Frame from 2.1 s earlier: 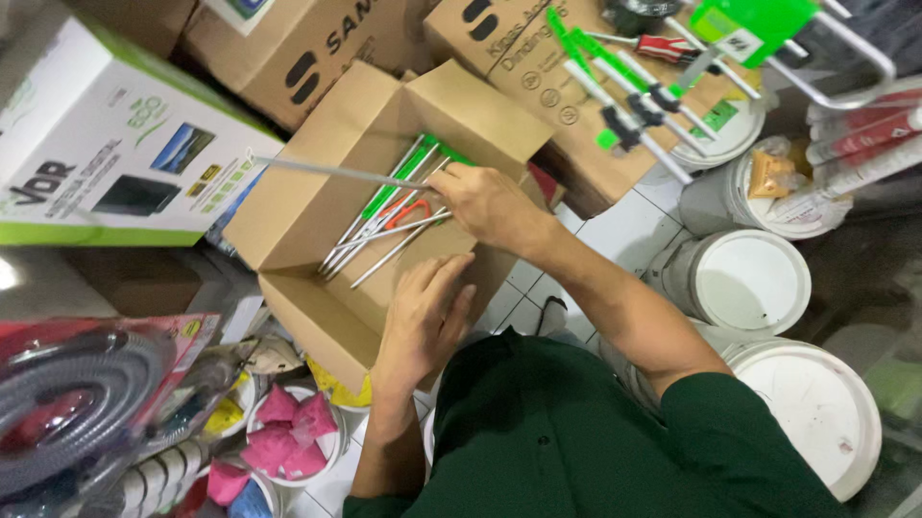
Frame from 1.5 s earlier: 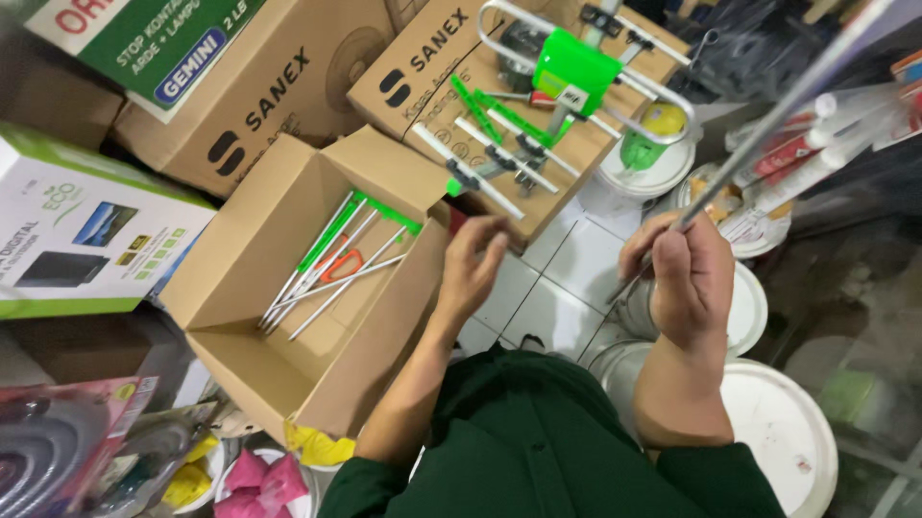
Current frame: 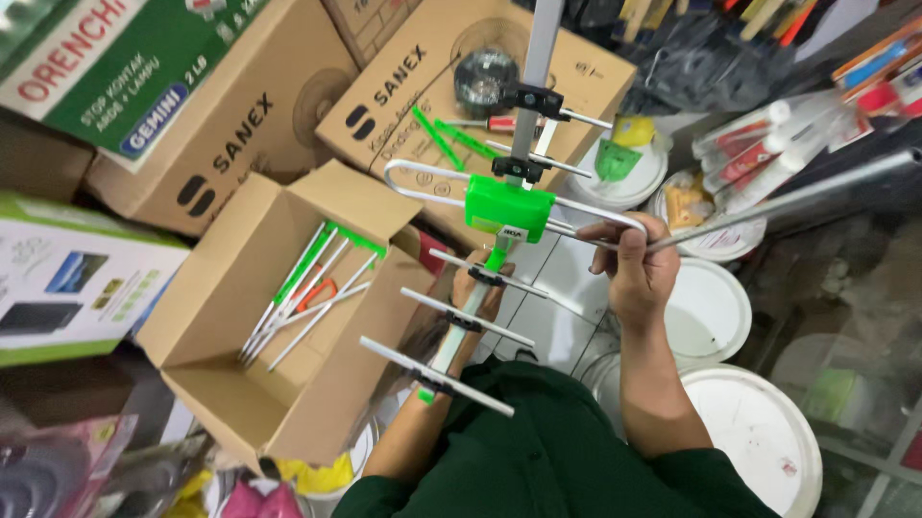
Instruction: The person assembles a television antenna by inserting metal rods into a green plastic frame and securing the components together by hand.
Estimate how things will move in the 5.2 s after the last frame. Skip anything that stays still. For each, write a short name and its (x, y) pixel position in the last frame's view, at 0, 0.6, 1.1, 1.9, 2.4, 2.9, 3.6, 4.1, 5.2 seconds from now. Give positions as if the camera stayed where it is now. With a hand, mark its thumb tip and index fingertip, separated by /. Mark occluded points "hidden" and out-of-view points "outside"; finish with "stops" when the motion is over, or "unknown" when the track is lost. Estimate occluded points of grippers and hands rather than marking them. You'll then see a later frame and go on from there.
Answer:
TV antenna with green housing: (507, 210) (524, 326) (543, 344) (540, 340) (527, 331) stops
long aluminium rod: (749, 213) (725, 327) (702, 324) (680, 300) (651, 300) (647, 301) (632, 277) (624, 316) (625, 303)
left hand: (511, 270)/(499, 260) (539, 388)/(528, 374) (548, 439)/(553, 426) (546, 438)/(547, 431) (538, 419)/(516, 379) (498, 353)/(503, 335) (520, 293)/(545, 290) stops
right hand: (636, 233)/(616, 225) (643, 327)/(625, 324) (645, 334)/(627, 339) (631, 322)/(617, 328) (620, 313)/(604, 321) (617, 317)/(601, 325) (623, 317)/(622, 309) (620, 320)/(619, 314) (573, 302)/(578, 296)

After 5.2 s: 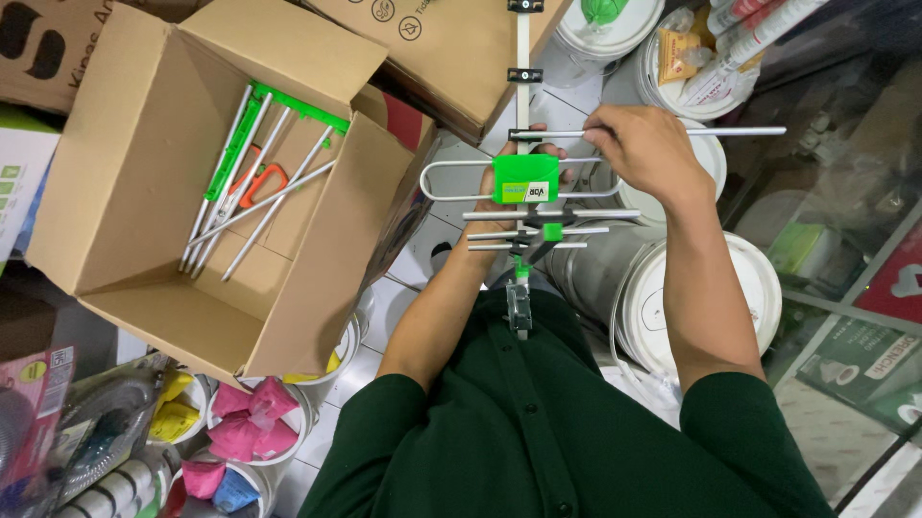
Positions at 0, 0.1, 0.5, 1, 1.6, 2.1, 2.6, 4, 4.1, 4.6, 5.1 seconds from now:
long aluminium rod: (653, 132) (646, 132) (647, 132) (641, 135) (633, 136) (647, 137) (619, 138) (567, 142) (561, 143) stops
left hand: (512, 137)/(541, 129) (511, 134)/(542, 128) (511, 137)/(542, 128) (512, 137)/(555, 142) (510, 143)/(551, 150) (511, 144)/(539, 145) (510, 143)/(542, 141) (515, 145)/(544, 153) (508, 145)/(537, 146) (511, 143)/(529, 157) (510, 143)/(530, 157)
right hand: (587, 135)/(593, 128) (587, 136)/(592, 130) (559, 137)/(554, 123) (545, 138)/(532, 134) (545, 140)/(534, 140) (546, 143)/(543, 143) (541, 146)/(540, 150) (549, 146)/(551, 131) (559, 148)/(561, 136) (574, 147)/(574, 144) (568, 144)/(572, 140)

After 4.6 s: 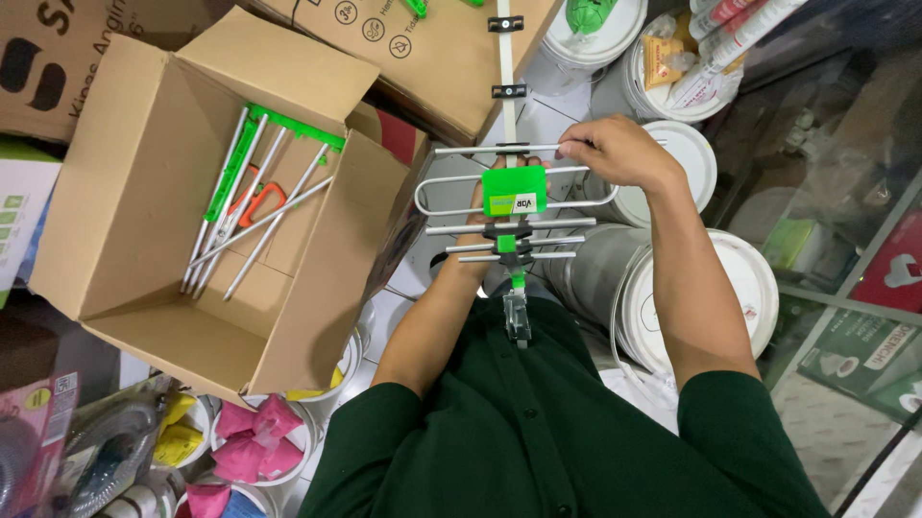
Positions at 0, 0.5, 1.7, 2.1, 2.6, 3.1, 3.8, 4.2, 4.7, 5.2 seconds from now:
long aluminium rod: (549, 147) (546, 148) (537, 149) (531, 147) (528, 145) (527, 144) (521, 143) (512, 141) stops
right hand: (566, 152)/(565, 149) (560, 149)/(563, 146) (543, 147)/(549, 149) (549, 148)/(549, 144) (544, 146)/(548, 141) (549, 149)/(554, 141) (661, 97)/(643, 98) (612, 131)/(609, 139) (606, 131)/(600, 139) (629, 126)/(608, 127)

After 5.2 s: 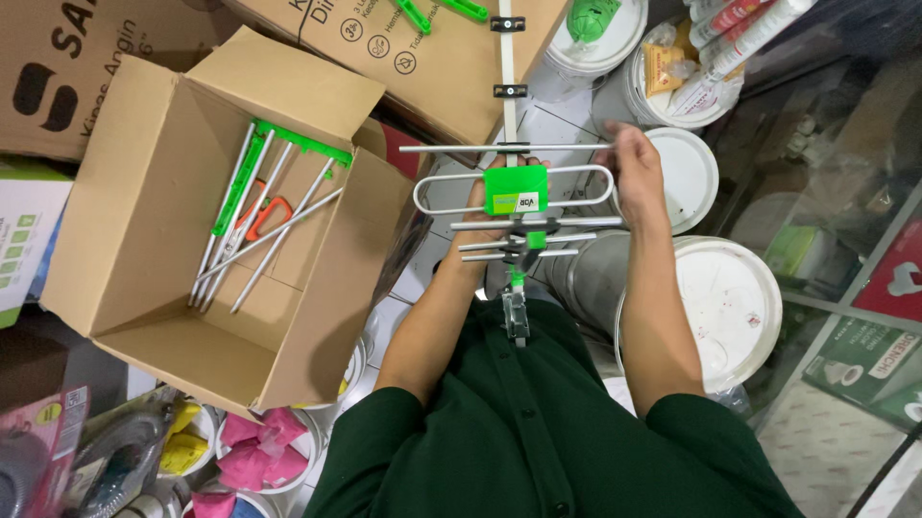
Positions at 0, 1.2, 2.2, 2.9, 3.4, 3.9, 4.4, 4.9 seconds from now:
left hand: (507, 154)/(520, 164) (498, 167)/(517, 163) (498, 159)/(519, 165) (501, 165)/(517, 171) (502, 164)/(521, 172) (509, 173)/(521, 168) (502, 168)/(518, 167) (500, 165)/(517, 171)
right hand: (628, 131)/(607, 133) (603, 165)/(586, 169) (531, 163)/(516, 129) (531, 168)/(506, 141) (530, 159)/(512, 149) (508, 172)/(516, 150) stops

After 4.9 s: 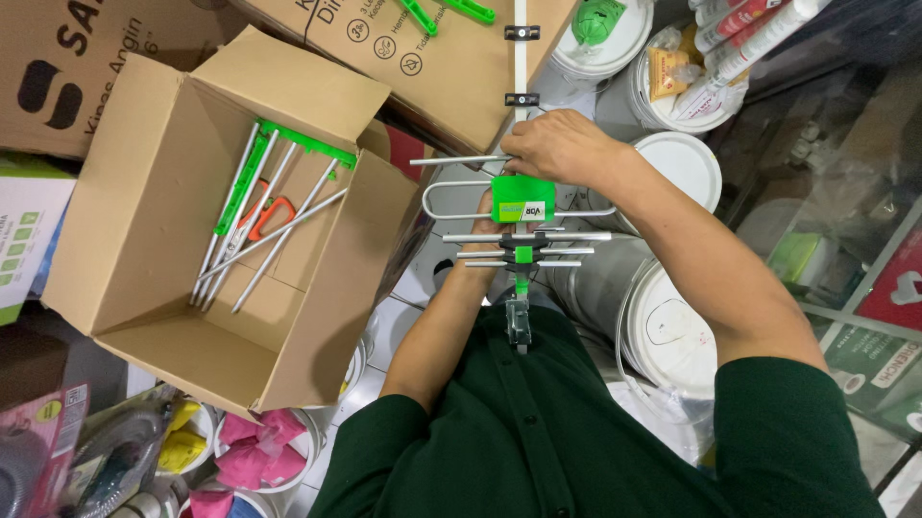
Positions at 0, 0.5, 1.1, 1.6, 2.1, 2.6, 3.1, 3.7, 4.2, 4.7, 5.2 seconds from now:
TV antenna with green housing: (523, 199) (518, 205) (515, 200) (505, 177) (512, 169) (500, 163) (485, 154) (494, 163) (488, 161) (497, 135) (457, 111)
long aluminium rod: (523, 158) (520, 163) (514, 157) (507, 134) (507, 128) (499, 118) (489, 110) (492, 120) (489, 116) (504, 87) (469, 61)
left hand: (506, 169)/(523, 176) (504, 171)/(531, 183) (505, 168)/(520, 175) (486, 182)/(504, 178) (475, 197)/(489, 195) (461, 197)/(478, 189) (437, 185)/(463, 181) (446, 195)/(469, 188) (427, 192)/(464, 187) (414, 190)/(467, 168) (431, 185)/(440, 154)
right hand: (510, 172)/(519, 153) (646, 141)/(651, 121) (607, 197)/(569, 196) (588, 183)/(558, 183) (585, 176)/(556, 175) (576, 170)/(549, 172) (547, 166)/(523, 167) (545, 169)/(521, 167) (540, 168)/(513, 163) (508, 207)/(506, 175) (464, 178)/(461, 131)

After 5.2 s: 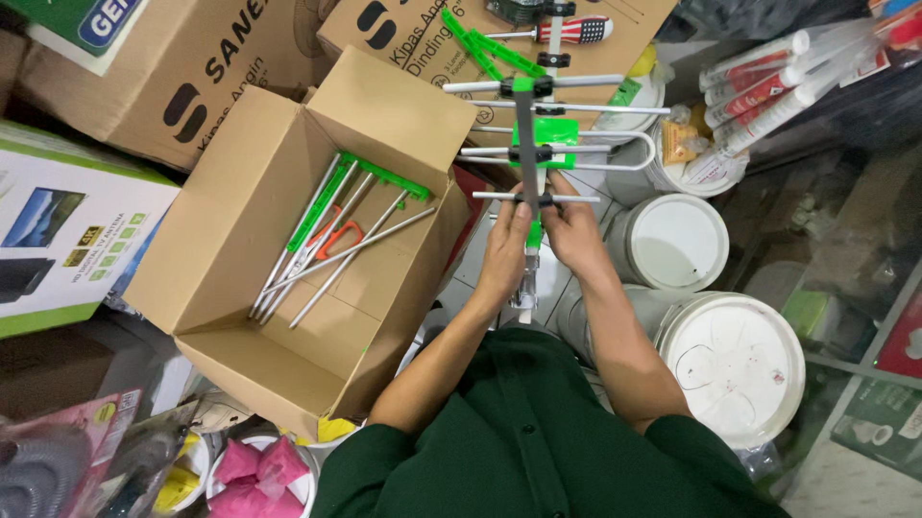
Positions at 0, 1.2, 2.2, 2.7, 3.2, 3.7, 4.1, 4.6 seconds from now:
TV antenna with green housing: (546, 147) (584, 155) (587, 118) (594, 6) outside outside (585, 6) (591, 17)
long aluminium rod: (562, 107) (611, 106) (629, 74) outside outside outside outside outside
left hand: (524, 207)/(527, 183) (586, 302)/(568, 232) (571, 244)/(559, 206) (569, 140)/(563, 116) (541, 124)/(537, 89) (513, 44)/(520, 24) (553, 58)/(562, 42) (516, 70)/(520, 53)
right hand: (542, 206)/(542, 166) (587, 229)/(591, 181) (567, 172)/(585, 142) (564, 71)/(588, 23) (569, 59)/(586, 16) (558, 62)/(574, 37) (568, 63)/(587, 28) (571, 85)/(602, 46)

